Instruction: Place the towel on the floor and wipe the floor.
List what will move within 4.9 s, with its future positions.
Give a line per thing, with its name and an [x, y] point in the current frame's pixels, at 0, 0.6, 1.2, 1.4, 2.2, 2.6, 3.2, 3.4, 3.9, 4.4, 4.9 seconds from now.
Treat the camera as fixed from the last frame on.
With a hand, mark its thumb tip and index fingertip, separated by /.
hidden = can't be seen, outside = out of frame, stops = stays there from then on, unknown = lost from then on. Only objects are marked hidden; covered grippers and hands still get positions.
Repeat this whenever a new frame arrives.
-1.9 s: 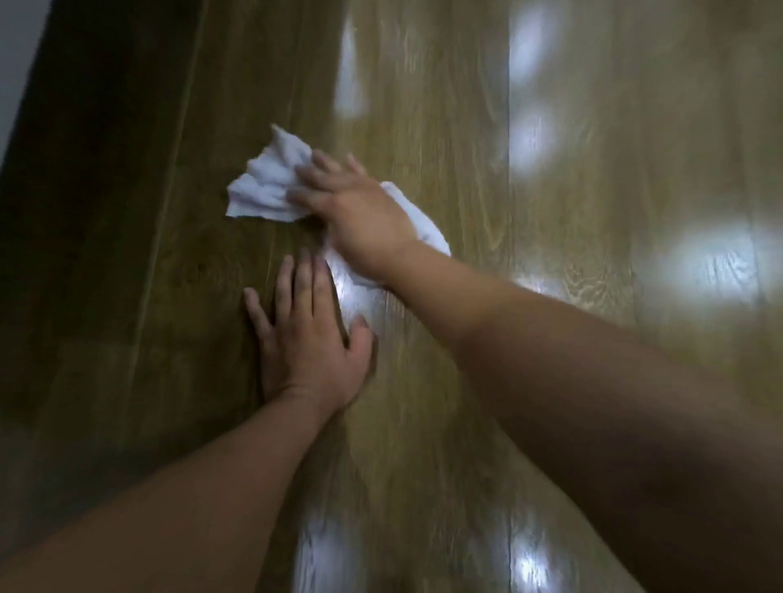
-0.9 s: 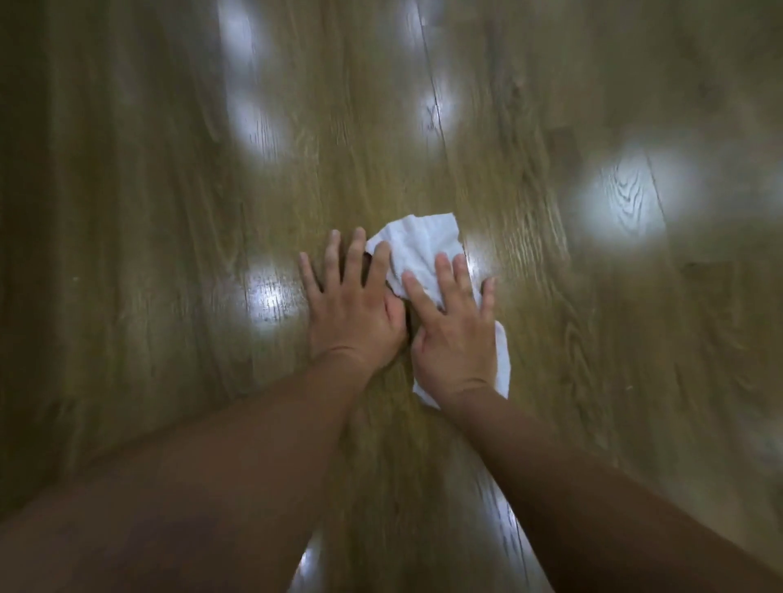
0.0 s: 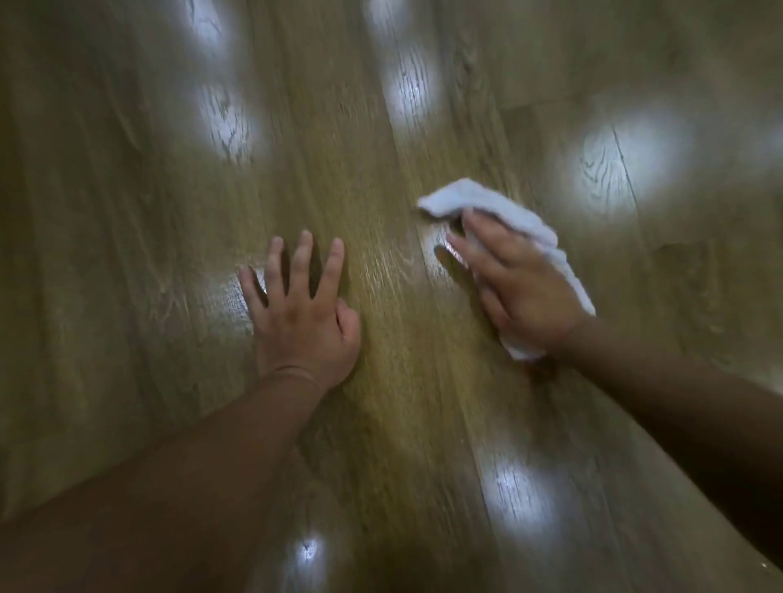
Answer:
white towel: [516, 251] [593, 420] [548, 289] [572, 403] outside [578, 549] outside outside outside [530, 314] [526, 236]
left hand: [338, 305]/[329, 245] [341, 302]/[331, 243] [340, 304]/[331, 242] [342, 307]/[334, 245] [475, 589]/[463, 516] [468, 585]/[460, 521] [466, 585]/[460, 520] [455, 553]/[453, 505] outside/[453, 518] [470, 587]/[451, 521] [388, 222]/[372, 167]
right hand: [481, 279]/[458, 230] [517, 476]/[530, 413] [527, 318]/[531, 271] [521, 428]/[537, 369] outside [536, 558]/[557, 498] outside outside [574, 578]/[606, 529] [469, 313]/[501, 263] [466, 240]/[486, 188]

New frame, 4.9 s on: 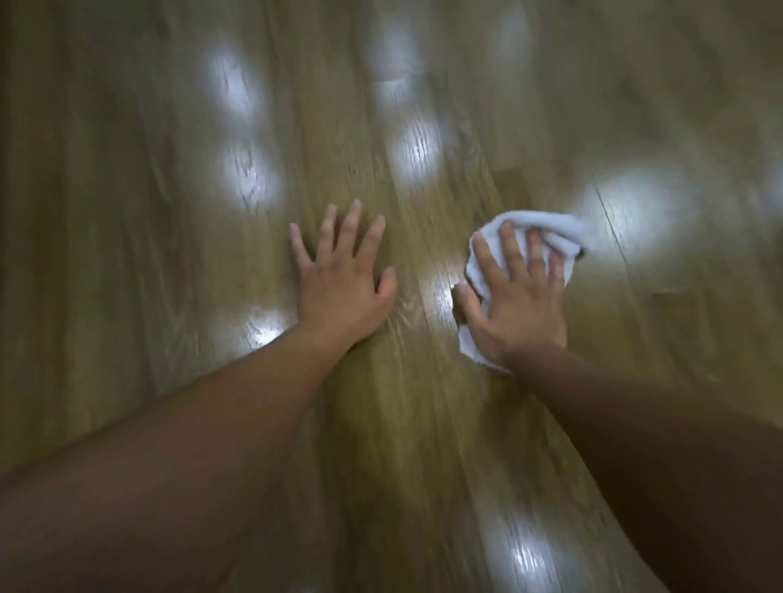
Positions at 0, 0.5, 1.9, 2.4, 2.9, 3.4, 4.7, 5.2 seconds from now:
white towel: [519, 284] [520, 280] [495, 173] [586, 101] [766, 123] [495, 141] [484, 207] [464, 218]
left hand: [389, 269]/[376, 220] [393, 269]/[379, 218] [389, 268]/[372, 220] [389, 271]/[372, 225] [389, 270]/[374, 222] [388, 270]/[374, 223] [393, 265]/[376, 219] [415, 251]/[388, 228]
right hand: [462, 287]/[481, 240] [463, 296]/[483, 243] [497, 202]/[475, 178] [545, 116]/[544, 93] [737, 130]/[742, 121] [462, 176]/[451, 150] [454, 253]/[445, 216] [443, 285]/[439, 237]

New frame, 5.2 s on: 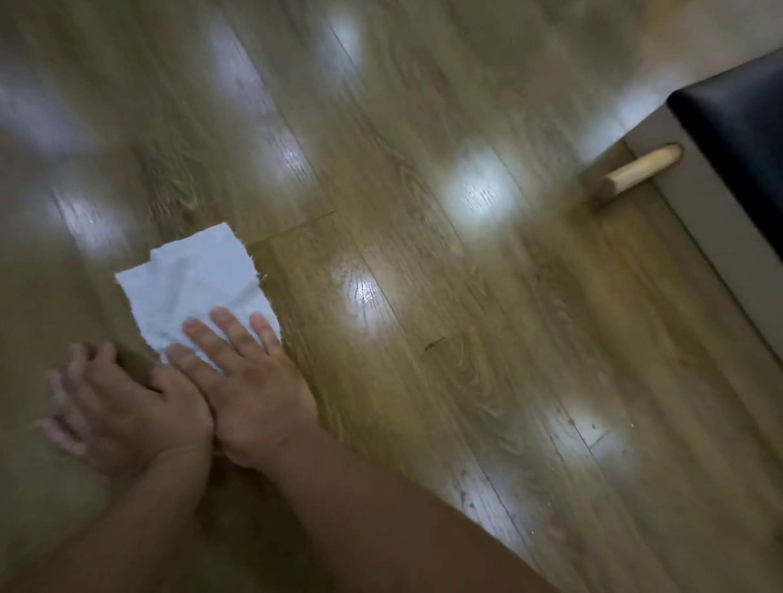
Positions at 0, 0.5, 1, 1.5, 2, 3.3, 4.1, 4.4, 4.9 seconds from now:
white towel: [208, 315] [282, 317] [531, 241] [356, 304] [323, 372] [239, 267] [276, 533] [189, 285] [129, 188]
left hand: [146, 377]/[107, 354] [175, 362]/[97, 351] [175, 353]/[103, 352] [172, 356]/[101, 353] [173, 353]/[105, 352] [153, 440]/[127, 384] [139, 430]/[113, 375] [146, 431]/[120, 378] [151, 438]/[127, 381]
right hand: [195, 406]/[180, 347] [260, 315]/[265, 268] [522, 221]/[538, 203] [336, 297]/[347, 248] [269, 402]/[291, 343] [198, 280]/[181, 233] [242, 547]/[222, 485] [140, 291]/[124, 239] [67, 170]/[60, 127]

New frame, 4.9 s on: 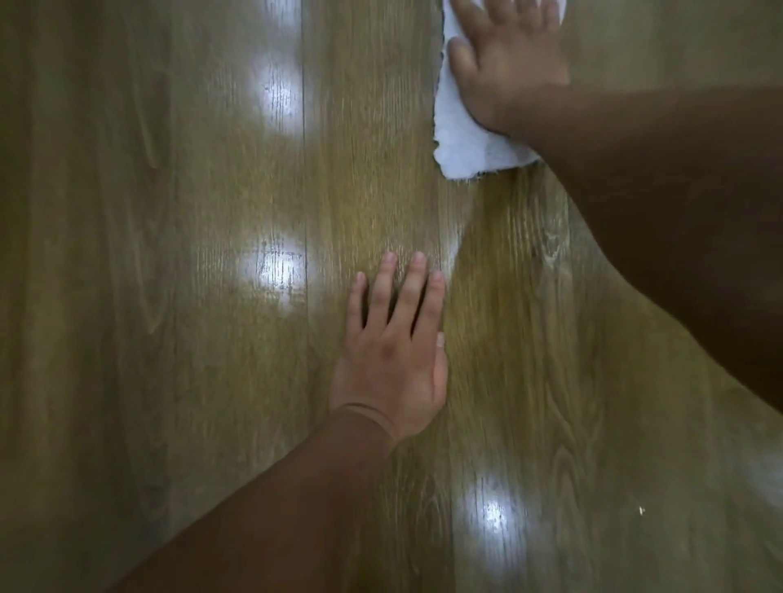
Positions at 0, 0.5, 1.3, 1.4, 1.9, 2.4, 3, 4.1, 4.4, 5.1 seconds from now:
white towel: [492, 79] [502, 208] outside outside [506, 178] [509, 239] outside outside outside outside
left hand: [436, 334]/[428, 272] [435, 326]/[427, 265] [447, 388]/[442, 320] [447, 392]/[438, 322] [441, 389]/[440, 324] [447, 399]/[440, 330] outside outside outside outside
right hand: [464, 41]/outside [463, 212]/[472, 153] outside outside/[492, 572] [472, 162]/[474, 107] [475, 252]/[485, 195] outside outside outside outside

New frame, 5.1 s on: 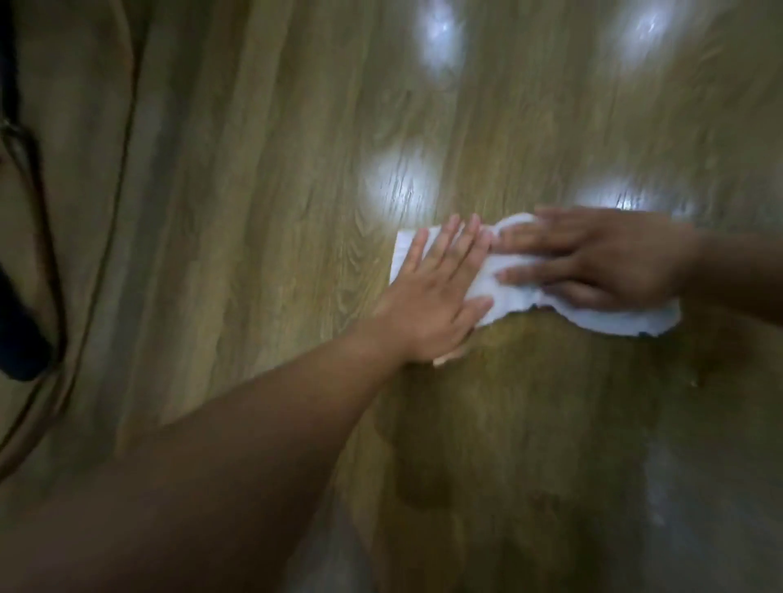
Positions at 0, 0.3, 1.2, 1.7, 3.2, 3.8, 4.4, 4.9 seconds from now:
white towel: [526, 275] [530, 225] [571, 478] outside outside [536, 395] [552, 360] [553, 246]
left hand: [484, 293]/[477, 230] [499, 243]/[501, 185] [534, 508]/[569, 434] outside/[519, 554] outside/[486, 559] [503, 425]/[527, 364] [508, 380]/[536, 326] [538, 279]/[537, 226]
right hand: [542, 287]/[501, 267] [551, 237]/[526, 209] [600, 517]/[566, 464] outside/[529, 569] outside [576, 432]/[545, 382] [631, 389]/[597, 339] [565, 291]/[574, 238]

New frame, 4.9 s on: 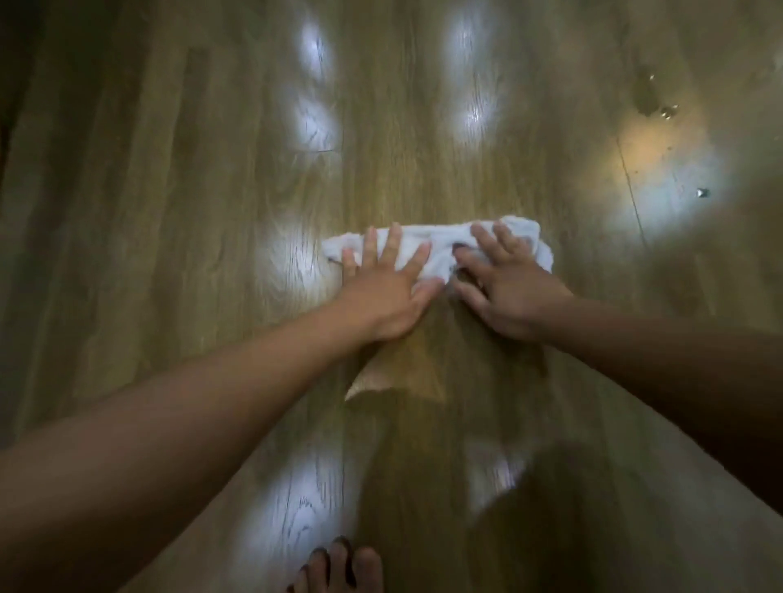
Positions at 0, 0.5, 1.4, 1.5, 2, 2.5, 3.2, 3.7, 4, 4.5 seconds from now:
white towel: [440, 252] [449, 268] [445, 134] [457, 179] [422, 67] [416, 23] outside outside outside outside
left hand: [435, 278]/[425, 240] [439, 303]/[427, 250] [458, 186]/[432, 140] [465, 244]/[441, 188] [438, 109]/[403, 86] [411, 49]/[391, 33] outside outside outside outside
right hand: [457, 284]/[454, 245] [467, 314]/[460, 279] [455, 169]/[448, 140] [476, 224]/[461, 196] [436, 90]/[427, 70] [427, 27]/[427, 19] outside outside outside outside

